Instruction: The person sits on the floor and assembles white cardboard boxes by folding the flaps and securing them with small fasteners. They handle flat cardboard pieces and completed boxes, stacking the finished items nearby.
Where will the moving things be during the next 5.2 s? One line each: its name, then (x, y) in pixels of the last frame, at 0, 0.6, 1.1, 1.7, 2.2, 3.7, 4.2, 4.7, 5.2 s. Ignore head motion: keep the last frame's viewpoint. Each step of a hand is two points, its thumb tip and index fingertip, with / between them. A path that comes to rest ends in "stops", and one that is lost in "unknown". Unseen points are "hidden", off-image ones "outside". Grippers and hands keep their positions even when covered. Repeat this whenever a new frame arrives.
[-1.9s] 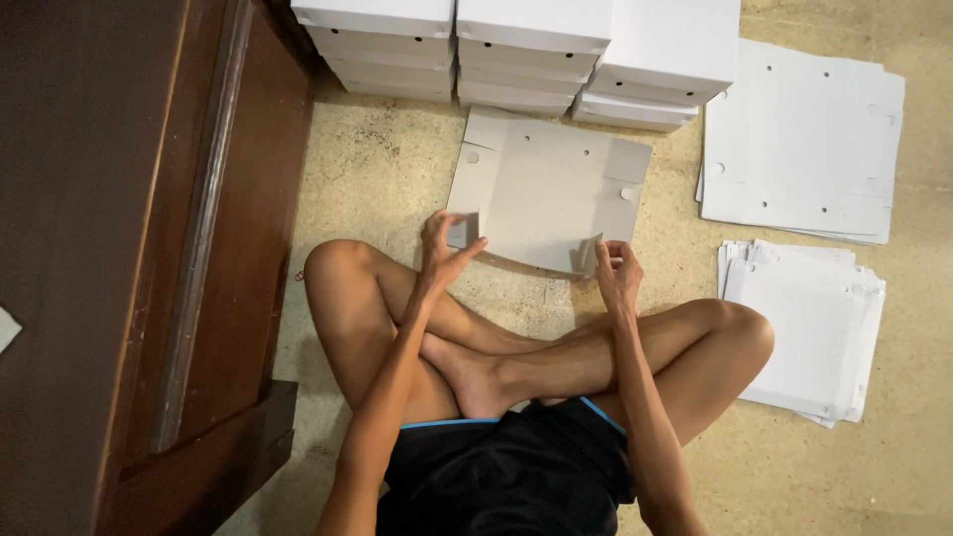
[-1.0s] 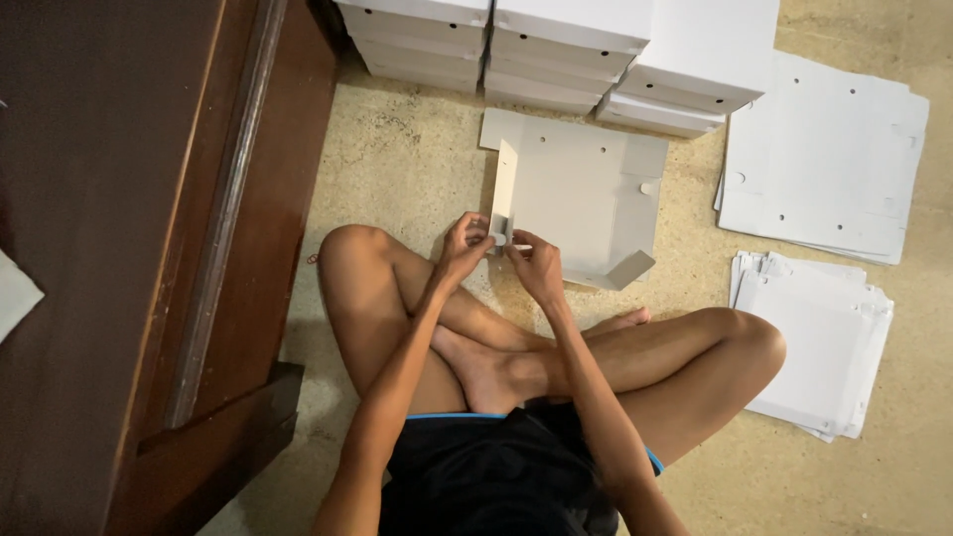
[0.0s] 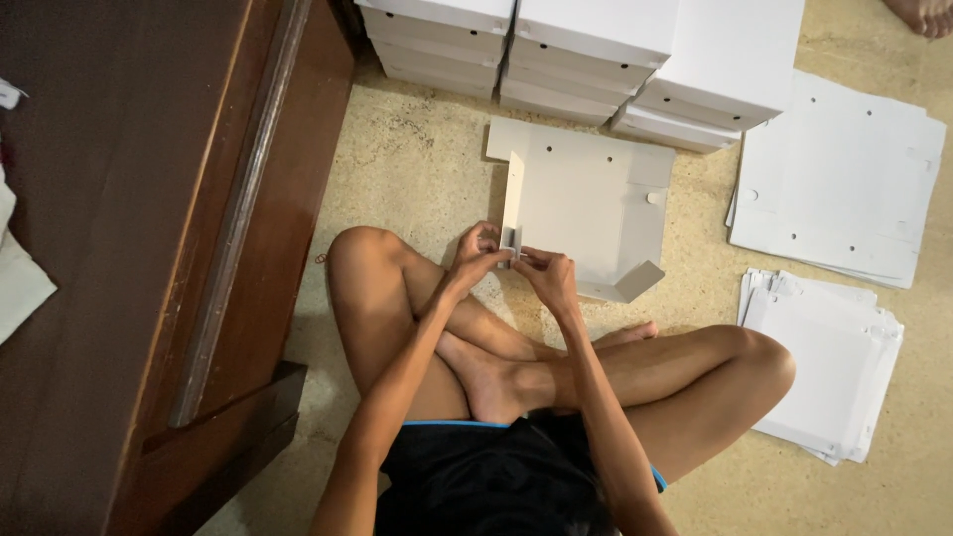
white cardboard box base: (584, 210) (582, 209) (581, 211) (574, 216) (566, 219) (562, 214) (558, 215) (547, 220) (547, 233)
left hand: (517, 253)/(501, 234) (515, 256)/(502, 236) (513, 256)/(502, 242) (497, 249)/(492, 237) (622, 301)/(618, 264) (602, 275)/(596, 269) (598, 281)/(594, 274) (592, 290)/(594, 279) (588, 299)/(588, 291)
right hand: (509, 263)/(519, 249) (504, 266)/(513, 249) (515, 254)/(512, 258) (512, 245)/(507, 240) (610, 294)/(636, 277) (596, 287)/(611, 270) (593, 288)/(603, 273) (601, 284)/(600, 275) (589, 296)/(597, 290)

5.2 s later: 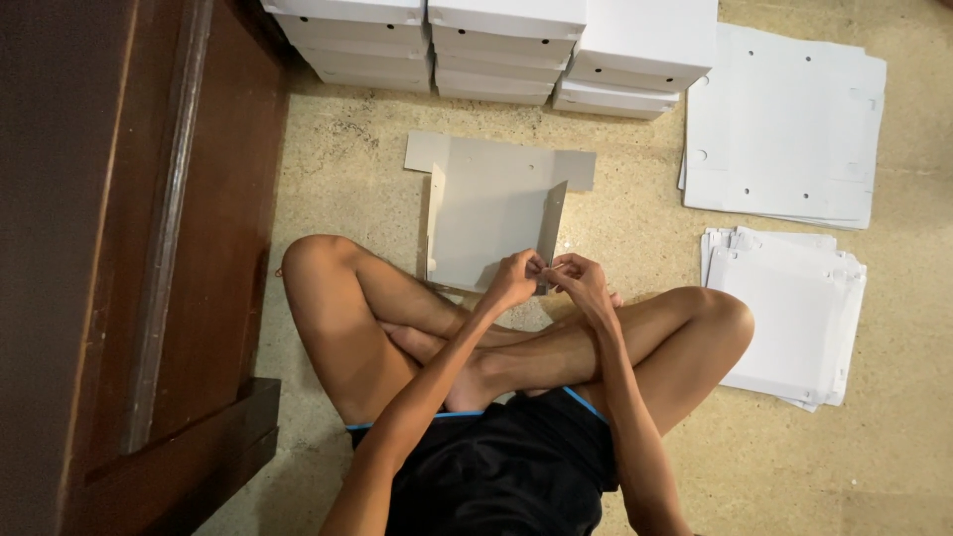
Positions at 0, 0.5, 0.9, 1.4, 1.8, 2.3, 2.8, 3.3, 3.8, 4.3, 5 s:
left hand: (544, 276)/(544, 269) (455, 179)/(410, 149) (428, 175)/(400, 130) (430, 180)/(432, 119) (430, 175)/(443, 115) (432, 177)/(446, 119) (449, 174)/(445, 177) (448, 200)/(436, 206) (439, 190)/(430, 197) (442, 196)/(419, 167) (443, 193)/(431, 173)
right hand: (542, 273)/(551, 266) (567, 189)/(602, 191) (567, 181)/(576, 144) (563, 181)/(567, 143) (563, 175)/(560, 131) (566, 178)/(554, 130) (551, 186)/(559, 176) (557, 194)/(561, 181) (549, 197)/(556, 186) (555, 203)/(564, 185) (445, 176)/(456, 168)

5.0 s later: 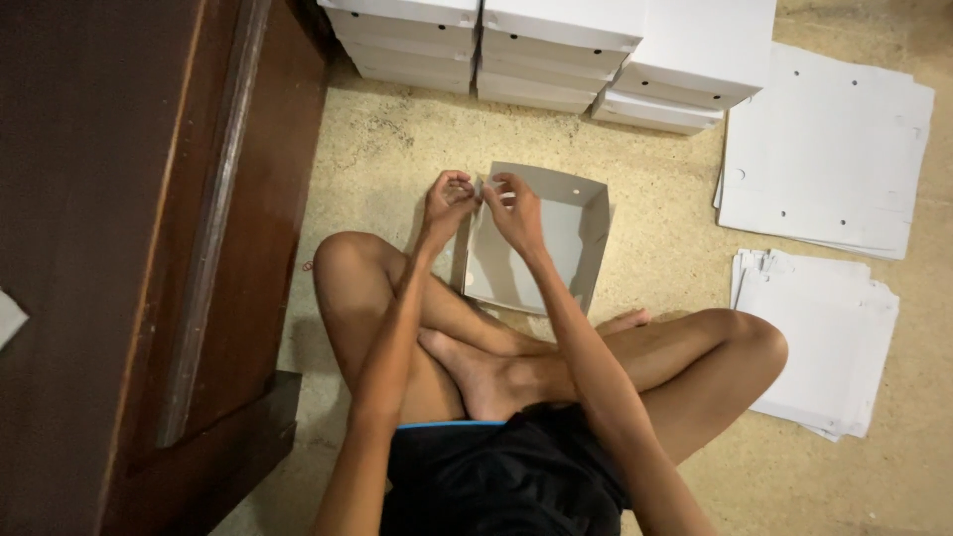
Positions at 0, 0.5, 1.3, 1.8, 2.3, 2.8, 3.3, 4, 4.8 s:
left hand: (479, 201)/(468, 180) (476, 200)/(468, 180) (476, 201)/(468, 181) (482, 192)/(469, 187) (476, 197)/(472, 187) (588, 210)/(574, 194) (600, 232)/(603, 209) stops
right hand: (484, 185)/(494, 176) (487, 216)/(492, 192) (475, 216)/(488, 189) (481, 193)/(482, 193) (487, 198)/(482, 202) (636, 220)/(635, 218) (616, 227)/(624, 209) (608, 223)/(613, 213) (602, 216)/(617, 214)

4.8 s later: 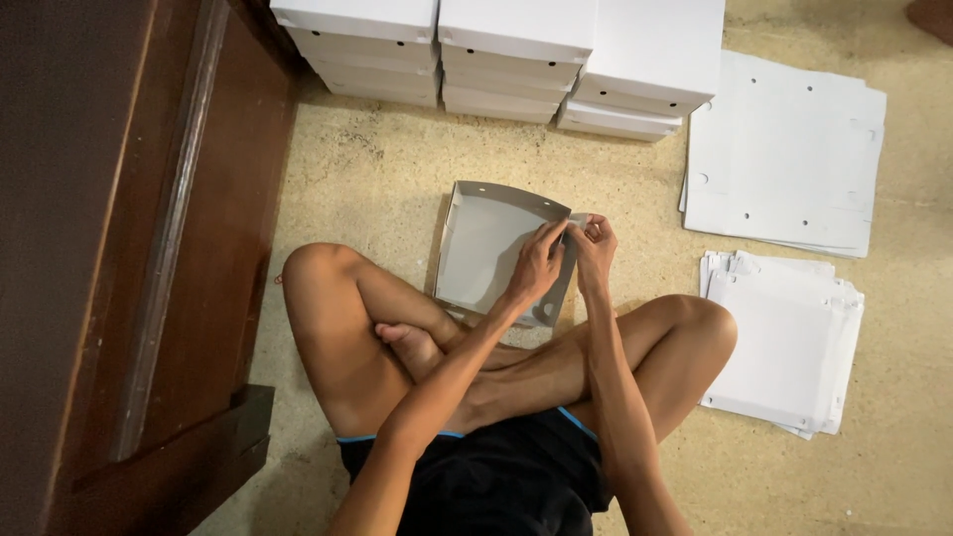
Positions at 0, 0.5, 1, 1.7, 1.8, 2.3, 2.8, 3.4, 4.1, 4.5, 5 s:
white cardboard box base: (503, 255) (502, 255) (501, 258) (501, 260) (500, 259) (501, 259) (500, 259) (504, 257) (506, 257) (500, 257) (492, 198)
left hand: (560, 244)/(569, 217) (560, 244)/(568, 217) (557, 247)/(567, 217) (552, 240)/(559, 224) (552, 240)/(560, 222) (559, 248)/(566, 229) (564, 249)/(566, 224) (573, 251)/(570, 218) (579, 259)/(574, 225) (566, 273)/(562, 225) (486, 257)/(472, 224)
right hand: (566, 224)/(580, 221) (566, 226)/(579, 223) (565, 229)/(574, 224) (561, 236)/(571, 227) (561, 234)/(573, 226) (561, 234)/(570, 230) (570, 230)/(572, 233) (573, 226)/(575, 229) (572, 228)/(576, 228) (566, 228)/(568, 224) (548, 236)/(566, 213)

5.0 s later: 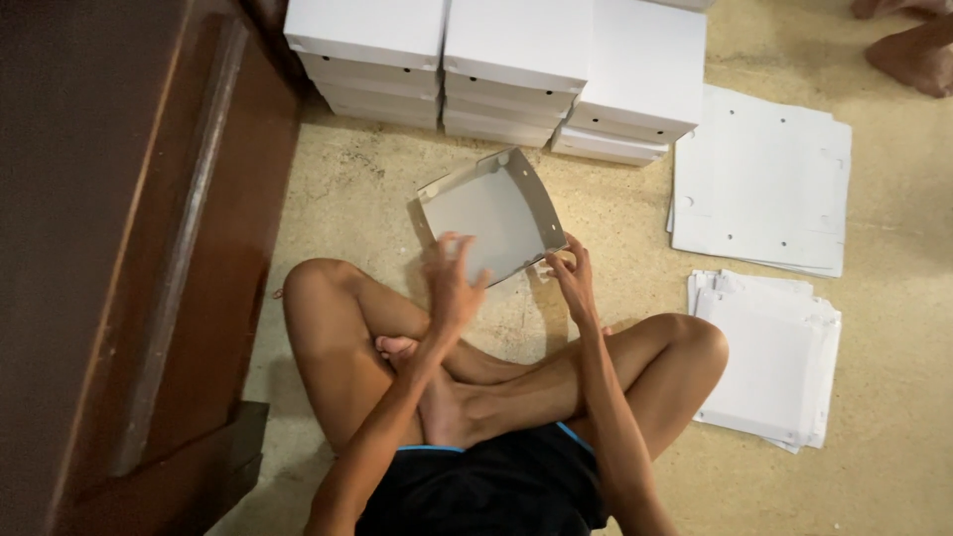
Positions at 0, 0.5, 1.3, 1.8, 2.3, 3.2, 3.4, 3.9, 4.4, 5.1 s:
white cardboard box base: (491, 217) (426, 190) (382, 182) (486, 236) (396, 187) stops
white cardboard box lid: (761, 360) (761, 360) (761, 360) (761, 360) (761, 360) (845, 378) (941, 390) (624, 264) (553, 258) (563, 242)
left hand: (487, 274)/(475, 242) (368, 229)/(357, 201) (318, 213)/(310, 195) (483, 270)/(470, 252) (742, 364)/(745, 329) (793, 372)/(790, 326) (857, 420)/(878, 353) (539, 276)/(539, 249) (480, 276)/(478, 269) (496, 278)/(498, 267)
right hand: (547, 254)/(564, 233) (472, 240)/(484, 225) (461, 262)/(462, 253) (585, 337)/(577, 337) (757, 431)/(765, 432) (824, 422)/(825, 418) (863, 408)/(886, 407) (631, 299)/(646, 284) (570, 296)/(579, 282) (506, 285)/(510, 282)

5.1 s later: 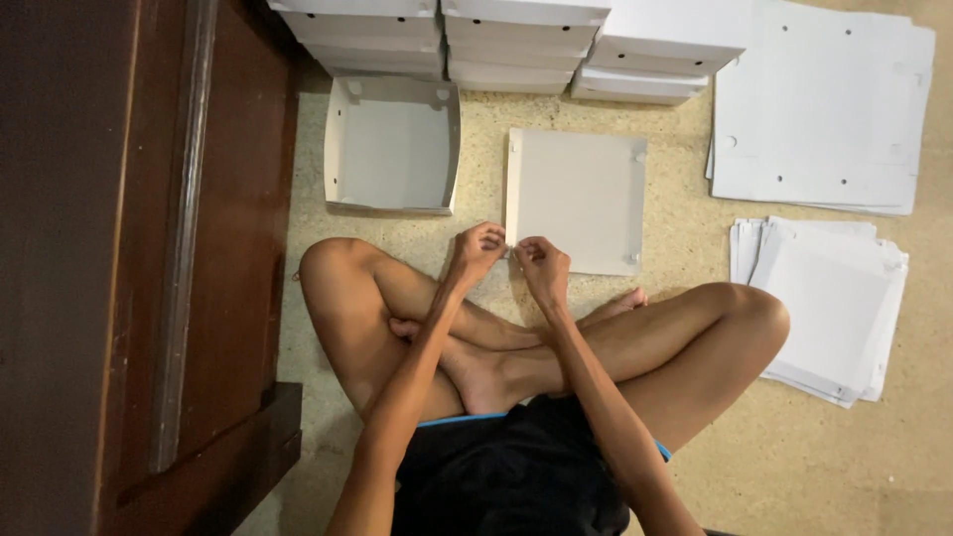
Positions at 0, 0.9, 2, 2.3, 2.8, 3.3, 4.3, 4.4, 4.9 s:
white cardboard box lid: (575, 201) (569, 198) (564, 202) (564, 202) (564, 202) (569, 203) (581, 213) (579, 217) (554, 219)
left hand: (505, 244)/(506, 232) (512, 252)/(499, 238) (521, 253)/(499, 239) (520, 257)/(500, 241) (516, 257)/(498, 240) (523, 251)/(502, 244) (529, 253)/(517, 248) (528, 254)/(514, 250) (503, 191)/(485, 161)
right hand: (516, 250)/(520, 247) (517, 251)/(521, 249) (524, 259)/(523, 254) (521, 260)/(523, 254) (523, 261)/(522, 253) (519, 262)/(522, 255) (522, 259)/(522, 256) (518, 266)/(522, 258) (510, 270)/(511, 271)

